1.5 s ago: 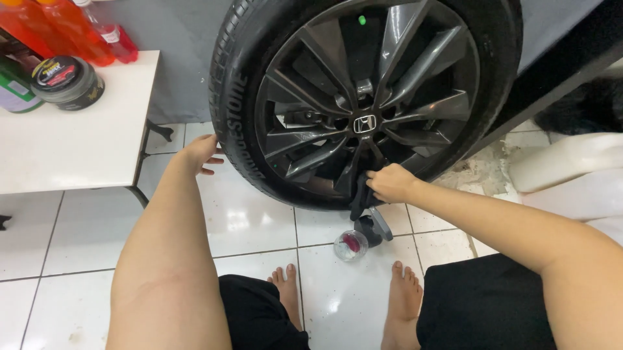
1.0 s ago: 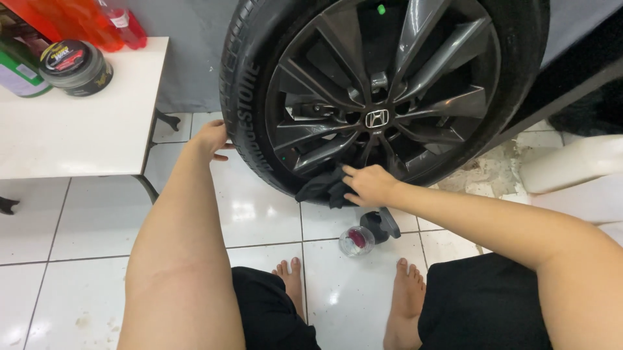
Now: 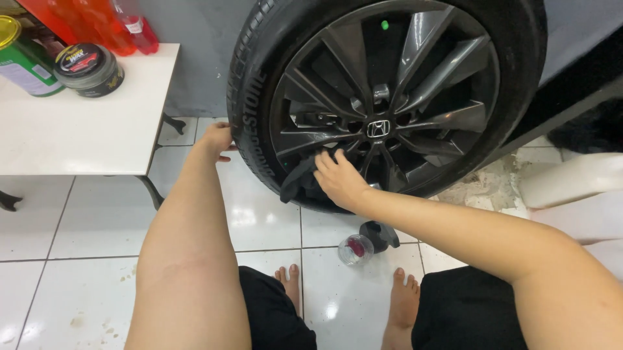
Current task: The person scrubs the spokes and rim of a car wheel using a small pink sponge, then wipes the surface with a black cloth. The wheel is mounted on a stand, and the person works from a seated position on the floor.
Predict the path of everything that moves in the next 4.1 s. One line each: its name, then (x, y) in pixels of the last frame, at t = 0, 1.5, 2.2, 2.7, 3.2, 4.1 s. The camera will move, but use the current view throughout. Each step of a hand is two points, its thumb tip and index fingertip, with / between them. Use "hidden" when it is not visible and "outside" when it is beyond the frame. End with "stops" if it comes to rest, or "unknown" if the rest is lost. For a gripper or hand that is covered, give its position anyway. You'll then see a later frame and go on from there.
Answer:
black cloth: (302, 177) (292, 151) (289, 145) (303, 137) (284, 119) (342, 95)
right hand: (329, 189)/(320, 172) (316, 159)/(296, 149) (313, 159)/(302, 128) (341, 143)/(336, 141) (337, 107)/(314, 102) (363, 109)/(367, 87)

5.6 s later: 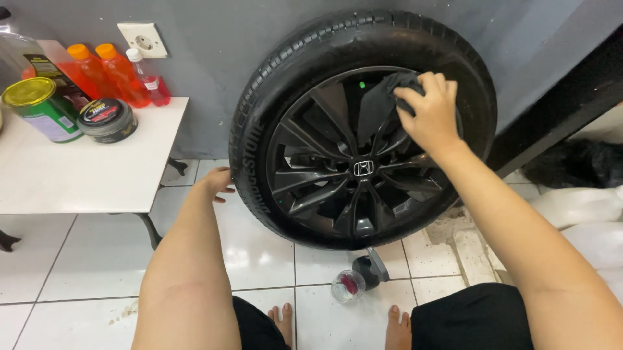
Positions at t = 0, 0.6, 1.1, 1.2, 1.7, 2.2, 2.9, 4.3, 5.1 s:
black cloth: (382, 103) (385, 144) (384, 137) (377, 144) (380, 141) (389, 147) (323, 163) (316, 147) (330, 163)
left hand: (241, 166)/(231, 171) (110, 61)/(137, 89) (354, 45)/(348, 45) (356, 137)/(353, 123) (320, 200)/(322, 187) (312, 211)/(307, 193) (304, 199)/(297, 166) (307, 207)/(296, 166) (307, 207)/(298, 167)
right hand: (399, 103)/(400, 95) (395, 141)/(402, 130) (387, 138)/(392, 128) (383, 149)/(385, 141) (388, 140)/(389, 131) (397, 142)/(398, 136) (346, 157)/(347, 157) (341, 155)/(341, 147) (356, 166)/(354, 164)

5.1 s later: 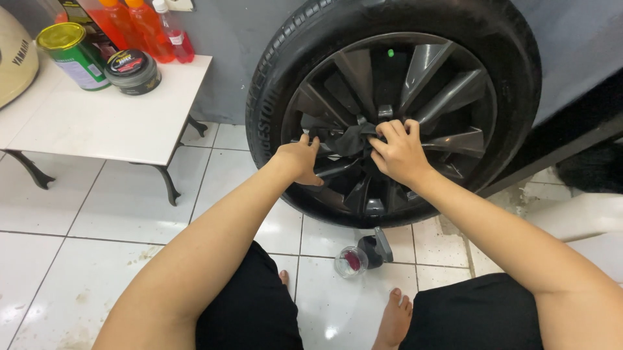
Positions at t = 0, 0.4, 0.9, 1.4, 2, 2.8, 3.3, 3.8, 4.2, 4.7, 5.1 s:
black cloth: (349, 140) (333, 144) (334, 145) (375, 132) (370, 139) (393, 136) (415, 160) (408, 154) (413, 153) (410, 167) (412, 173)
left hand: (321, 182)/(316, 141) (330, 178)/(317, 141) (319, 184)/(315, 141) (321, 183)/(316, 142) (320, 181)/(316, 141) (325, 186)/(314, 142) (320, 183)/(313, 142) (321, 184)/(316, 143) (322, 183)/(317, 142) (333, 182)/(320, 149) (336, 177)/(318, 149)
right hand: (376, 146)/(374, 144) (356, 163)/(352, 152) (358, 161)/(350, 147) (393, 151)/(402, 147) (388, 157)/(387, 143) (402, 143)/(412, 116) (435, 160)/(426, 147) (414, 146)/(417, 139) (419, 165)/(423, 151) (410, 169)/(420, 158) (419, 184)/(418, 170)

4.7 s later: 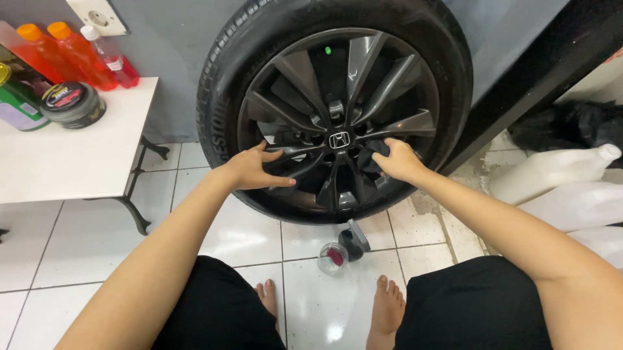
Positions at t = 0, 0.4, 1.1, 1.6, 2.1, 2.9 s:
black cloth: (372, 156) (375, 161) (359, 179) (340, 167) (340, 187) (315, 183)
left hand: (295, 182)/(279, 152) (297, 178)/(277, 153) (297, 180)/(274, 172) stops
right hand: (372, 157)/(380, 145) (382, 171)/(379, 157) (357, 179)/(358, 166) (352, 186)/(345, 175) (343, 197)/(344, 182) (318, 194)/(321, 173)

